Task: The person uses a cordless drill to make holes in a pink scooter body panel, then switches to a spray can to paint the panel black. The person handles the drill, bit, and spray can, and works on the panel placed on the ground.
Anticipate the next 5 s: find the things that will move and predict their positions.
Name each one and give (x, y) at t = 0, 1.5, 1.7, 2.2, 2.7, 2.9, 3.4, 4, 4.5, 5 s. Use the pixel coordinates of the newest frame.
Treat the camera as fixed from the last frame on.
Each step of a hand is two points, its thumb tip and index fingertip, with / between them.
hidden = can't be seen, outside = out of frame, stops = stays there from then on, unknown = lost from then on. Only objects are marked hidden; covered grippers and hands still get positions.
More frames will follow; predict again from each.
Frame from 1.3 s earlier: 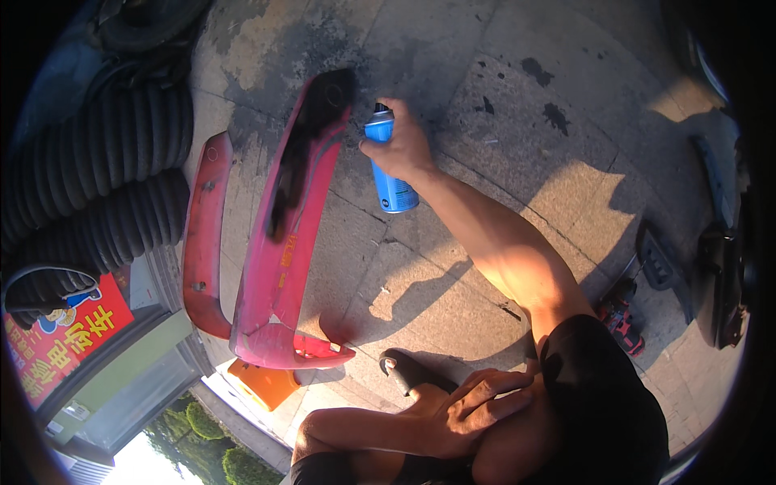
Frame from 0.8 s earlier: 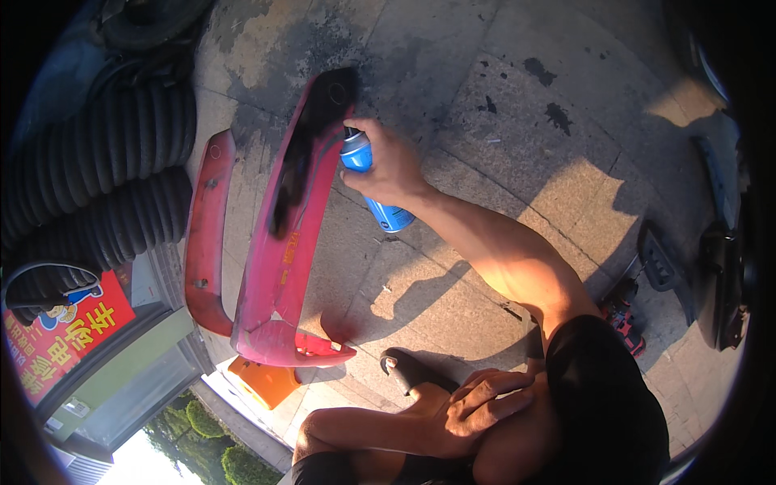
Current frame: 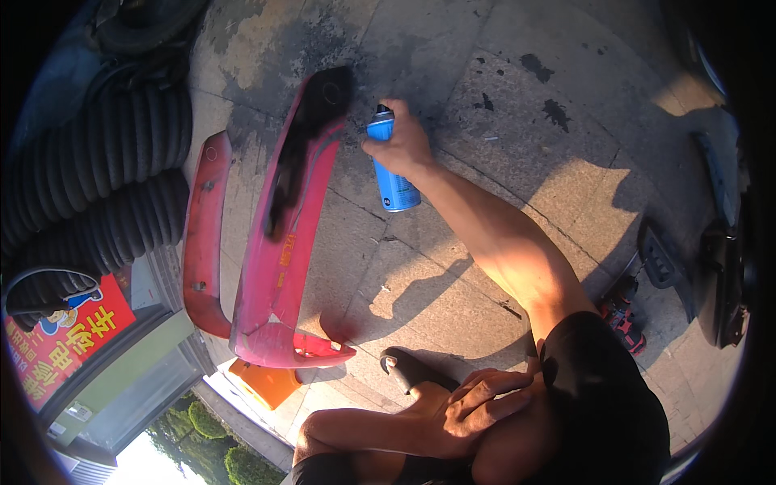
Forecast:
blue spray paint can: (392, 160) (382, 154) (384, 134) (390, 128) (388, 158) (381, 132) (378, 140) (379, 164) (360, 188) (363, 213)
left hand: (513, 421)/(529, 392) (511, 420)/(531, 394) (514, 422)/(529, 394) (514, 423)/(530, 393) (503, 424)/(518, 397) (502, 421)/(517, 390) (506, 413)/(535, 374) (482, 421)/(492, 397) (461, 451)/(455, 433) (471, 446)/(461, 430)
right hand: (367, 141)/(388, 103) (356, 137)/(368, 91) (355, 119)/(371, 74) (363, 112)/(378, 70) (362, 142)/(379, 95) (359, 117)/(380, 77) (356, 121)/(377, 84) (357, 146)/(380, 110) (343, 167)/(367, 134) (343, 194)/(361, 154)

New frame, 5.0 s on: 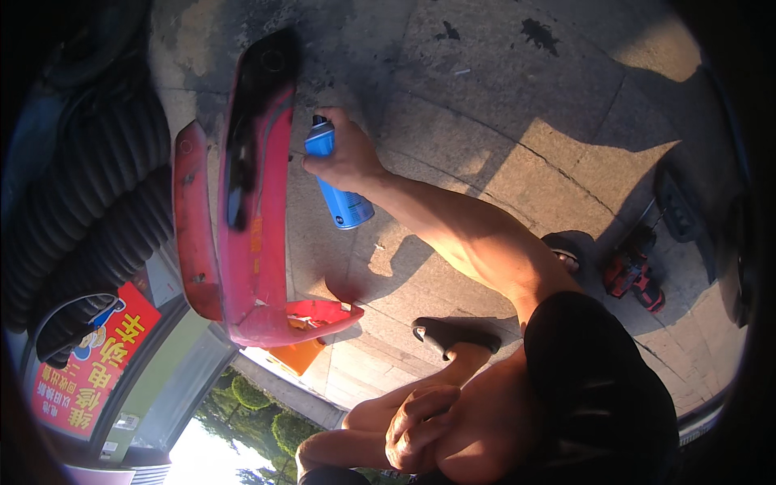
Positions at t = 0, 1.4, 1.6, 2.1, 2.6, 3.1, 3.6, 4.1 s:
blue spray paint can: (336, 176) (335, 181) (342, 164) (344, 159) (341, 168) (333, 183) (341, 167) (344, 161)
right hand: (309, 162)/(323, 114) (310, 170)/(317, 120) (312, 151)/(325, 102) (318, 144)/(332, 98) (314, 157)/(324, 107) (304, 174)/(308, 122) (311, 158)/(321, 106) (314, 151)/(325, 102)

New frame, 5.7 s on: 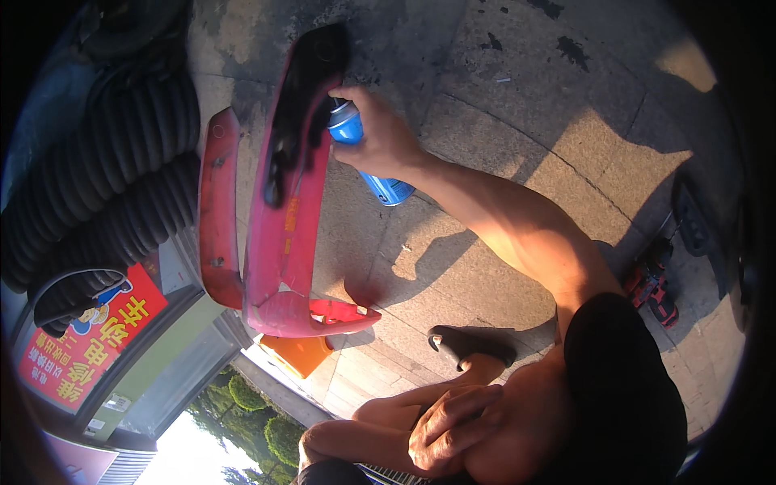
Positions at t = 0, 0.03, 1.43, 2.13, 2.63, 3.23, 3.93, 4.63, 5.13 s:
blue spray paint can: (367, 154) (370, 148) (380, 129) (390, 119) (376, 133) (368, 168) (360, 209) (367, 206) (358, 218)
left hand: (498, 434)/(494, 415) (499, 434)/(495, 415) (485, 427)/(486, 406) (483, 424)/(482, 407) (491, 426)/(489, 410) (491, 428)/(493, 411) (482, 439)/(479, 439) (461, 467)/(461, 468) (464, 481)/(462, 482)
right hand: (336, 143)/(339, 90) (336, 140)/(340, 86) (350, 120)/(351, 70) (362, 110)/(367, 63) (348, 123)/(347, 77) (336, 167)/(325, 115) (338, 211)/(316, 163) (340, 209)/(320, 161) (336, 222)/(313, 177)

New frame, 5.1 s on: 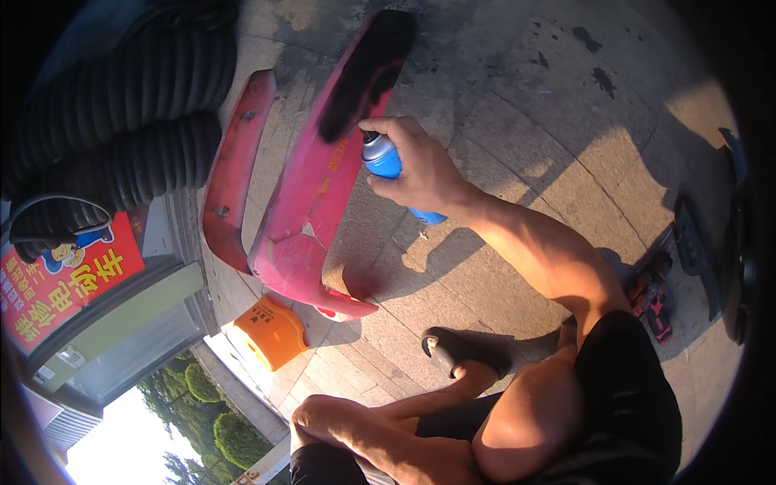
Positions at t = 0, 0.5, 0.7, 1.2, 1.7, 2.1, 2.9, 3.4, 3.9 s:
blue spray paint can: (401, 178) (413, 157) (407, 173) (400, 147) (416, 120) (416, 112) (426, 93) (396, 160) (409, 151)
left hand: (490, 472)/(495, 468) (494, 481)/(499, 474) outside/(500, 478) outside outside outside outside outside outside
right hand: (377, 178)/(368, 128) (384, 150)/(379, 100) (382, 168)/(375, 117) (375, 148)/(360, 94) (384, 113)/(367, 65) (384, 110)/(363, 60) (397, 92)/(372, 45) (370, 166)/(335, 115) (378, 151)/(351, 100)

